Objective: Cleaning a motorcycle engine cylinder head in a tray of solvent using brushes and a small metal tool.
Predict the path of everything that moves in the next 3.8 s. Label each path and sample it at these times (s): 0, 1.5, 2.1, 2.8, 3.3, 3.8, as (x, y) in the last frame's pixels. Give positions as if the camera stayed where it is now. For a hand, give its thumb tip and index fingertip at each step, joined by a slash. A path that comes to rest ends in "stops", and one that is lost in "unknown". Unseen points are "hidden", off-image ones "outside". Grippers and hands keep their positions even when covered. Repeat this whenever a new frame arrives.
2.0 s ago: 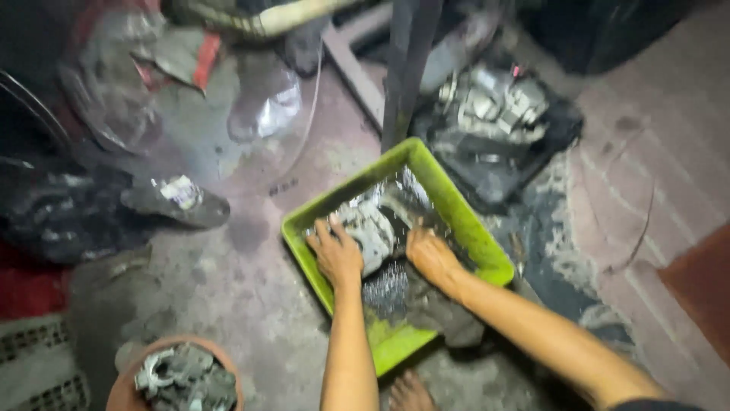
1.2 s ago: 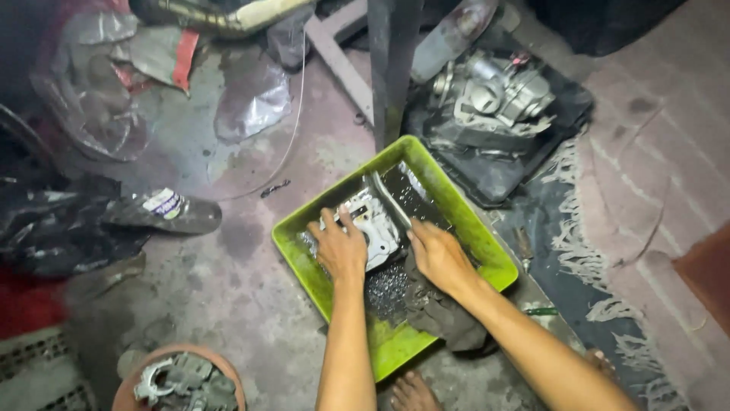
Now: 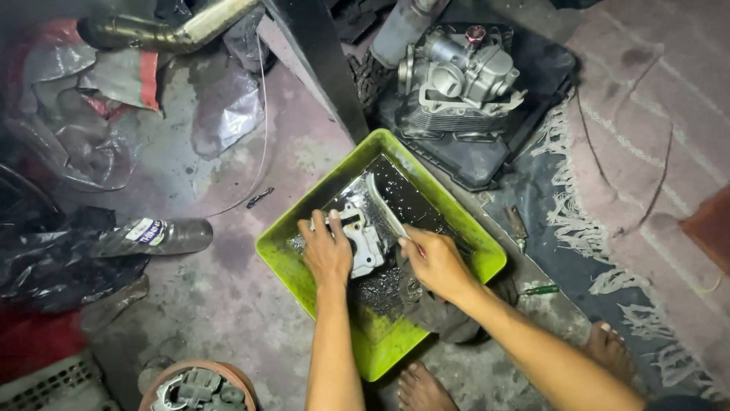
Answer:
silver engine cylinder head: (354, 242) (363, 247) (367, 245) (367, 246) (369, 248) (371, 252)
red-handled wire brush: (396, 226) (386, 225) (402, 243) (408, 247) (402, 240) (376, 212)
left hand: (332, 213)/(326, 216) (345, 220)/(339, 228) (350, 219)/(342, 226) (351, 220)/(343, 226) (352, 223)/(343, 228) (355, 225)/(346, 230)
right hand: (401, 246)/(393, 234) (385, 247)/(388, 226) (402, 269)/(404, 247) (416, 276)/(415, 253) (401, 262)/(404, 241) (376, 235)/(376, 214)

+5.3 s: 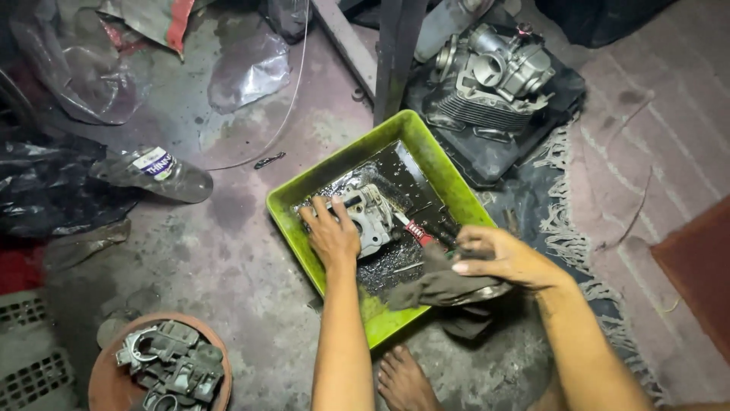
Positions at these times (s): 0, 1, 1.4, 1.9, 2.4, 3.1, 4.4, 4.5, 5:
silver engine cylinder head: (363, 221) (367, 218) (366, 217) (367, 217) (368, 217) (370, 220) (379, 221) (377, 219) (373, 219)
dark grey rag: (454, 290) (477, 205) (485, 198) (484, 197) (487, 207) (483, 206) (491, 215) (490, 213) (483, 210)
left hand: (337, 199)/(330, 202) (340, 197)/(334, 200) (339, 196)/(334, 199) (340, 196)/(334, 199) (342, 195)/(335, 200) (361, 194)/(349, 198) (375, 192)/(359, 198) (373, 192)/(357, 198) (368, 190)/(353, 197)
right hand: (455, 268)/(455, 253) (456, 180)/(453, 157) (399, 169)/(397, 156) (400, 168)/(394, 162) (411, 195)/(414, 173) (391, 194)/(381, 179) (419, 225)/(411, 209) (419, 220)/(411, 204) (412, 226)/(400, 209)

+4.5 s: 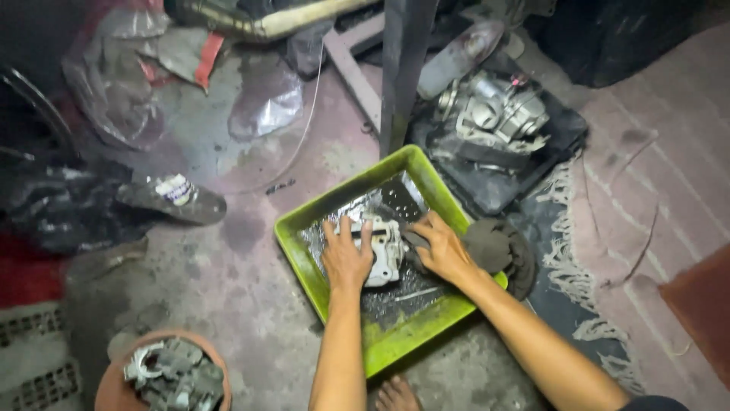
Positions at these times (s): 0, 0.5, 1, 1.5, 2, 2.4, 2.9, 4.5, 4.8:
silver engine cylinder head: (375, 249) (371, 248) (372, 249) (368, 251) (365, 251) (370, 251) (379, 257) (392, 263) (392, 263)
dark grey rag: (485, 248) (481, 246) (481, 246) (475, 249) (475, 246) (472, 243) (476, 243) (579, 315) (592, 350)
left hand: (371, 224)/(357, 228) (367, 221)/(354, 226) (367, 222)/(354, 228) (357, 223)/(349, 227) (354, 220)/(346, 226) (361, 225)/(357, 228) (375, 227)/(370, 229) (520, 328)/(535, 321) (554, 388)/(551, 373)
right hand: (418, 249)/(411, 233) (412, 255)/(400, 238) (412, 247)/(398, 228) (394, 239)/(381, 224) (384, 239)/(376, 234) (380, 229)/(377, 228) (402, 240)/(391, 232) (627, 264)/(613, 253) (677, 372)/(663, 342)

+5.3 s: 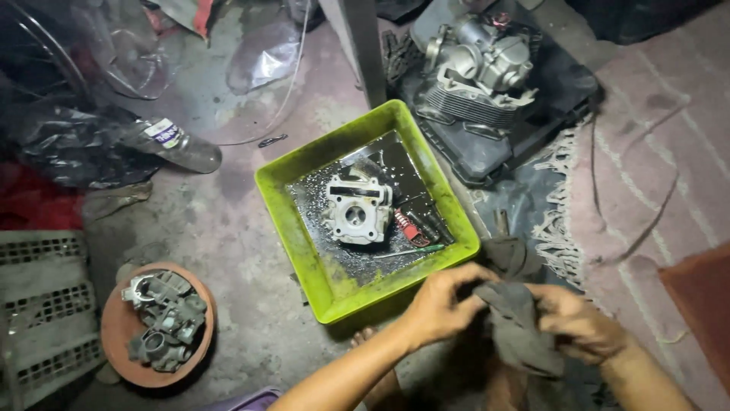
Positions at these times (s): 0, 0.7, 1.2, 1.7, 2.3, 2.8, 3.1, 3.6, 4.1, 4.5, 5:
silver engine cylinder head: (358, 210) (356, 203) (371, 245) (361, 252) (367, 237) (362, 228) (363, 212) (365, 204) (376, 231) (368, 232) (379, 240)
dark grey rag: (516, 314) (491, 270) (456, 254) (435, 249) (437, 273) (444, 263) (451, 248) (452, 251) (456, 249) (449, 254) (451, 257)
left hand: (490, 297)/(501, 282) (395, 221)/(325, 198) (367, 293)/(368, 217) (371, 292)/(366, 217) (371, 283)/(361, 210) (369, 273)/(359, 202) (356, 230)/(342, 190) (379, 243)/(347, 191) (383, 257)/(348, 226) (385, 264)/(355, 221) (379, 277)/(350, 231)
right hand: (536, 326)/(510, 305) (476, 329)/(482, 302) (406, 249)/(402, 215) (392, 274)/(374, 237) (424, 271)/(400, 272) (420, 266)/(387, 253) (455, 221)/(448, 211) (459, 207)/(451, 206) (471, 203)/(458, 208) (381, 250)/(362, 233) (446, 216)/(438, 214)

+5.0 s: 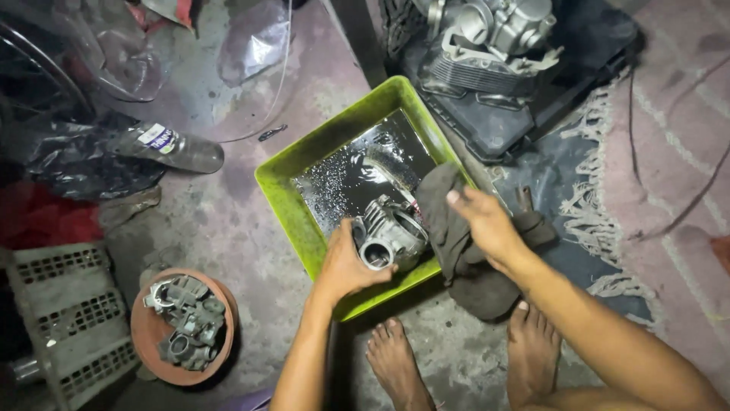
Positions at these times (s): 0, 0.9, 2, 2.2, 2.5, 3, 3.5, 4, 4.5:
silver engine cylinder head: (390, 235) (382, 244) (358, 269) (364, 264) (360, 265) (387, 279) (400, 283) (406, 287) (426, 266)
dark grey rag: (470, 245) (471, 267) (464, 259) (469, 259) (462, 269) (448, 245) (426, 256) (461, 260) (479, 265)
left hand: (393, 275)/(359, 227) (393, 285)/(353, 233) (392, 330)/(331, 279) (385, 331)/(343, 271) (377, 322)/(332, 281) (374, 308)/(387, 294) (391, 305)/(401, 301) (395, 310)/(404, 312) (382, 266)/(418, 275)
right hand: (462, 202)/(453, 200) (439, 238)/(421, 214) (414, 288)/(415, 250) (421, 291)/(418, 252) (474, 266)/(449, 239) (427, 270)/(437, 275) (401, 269)/(416, 274) (399, 217)/(421, 236) (443, 242)/(424, 227)

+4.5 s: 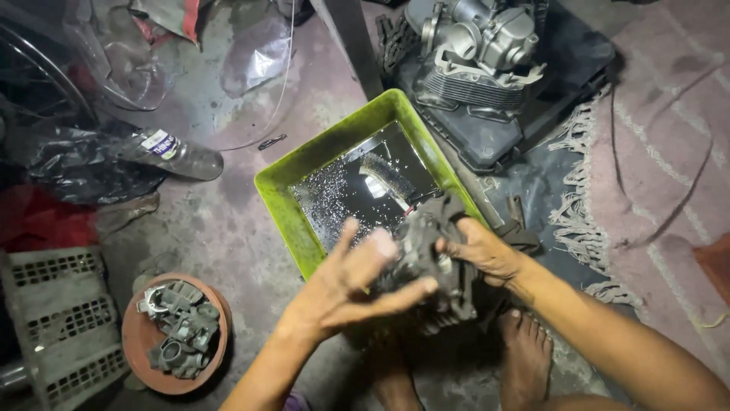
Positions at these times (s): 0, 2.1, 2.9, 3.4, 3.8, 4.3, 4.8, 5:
silver engine cylinder head: (422, 268) (384, 286) (379, 268) (356, 232) (374, 242) (360, 250) (355, 246) (354, 249)
dark grey rag: (473, 268) (431, 229) (453, 261) (526, 247) stops
left hand: (379, 269)/(414, 274) (332, 280)/(346, 238) (398, 314)/(328, 240) (370, 253)/(314, 211) (365, 249)/(336, 219) (363, 254)/(334, 233) (379, 259)/(331, 250) (375, 274)/(327, 245)
right hand: (439, 244)/(420, 231) (397, 222)/(382, 213) (440, 262)/(467, 283) (502, 239)/(493, 194) (388, 259)/(401, 236) (385, 278)/(385, 250) (442, 232)/(436, 233) (445, 244)/(437, 245)

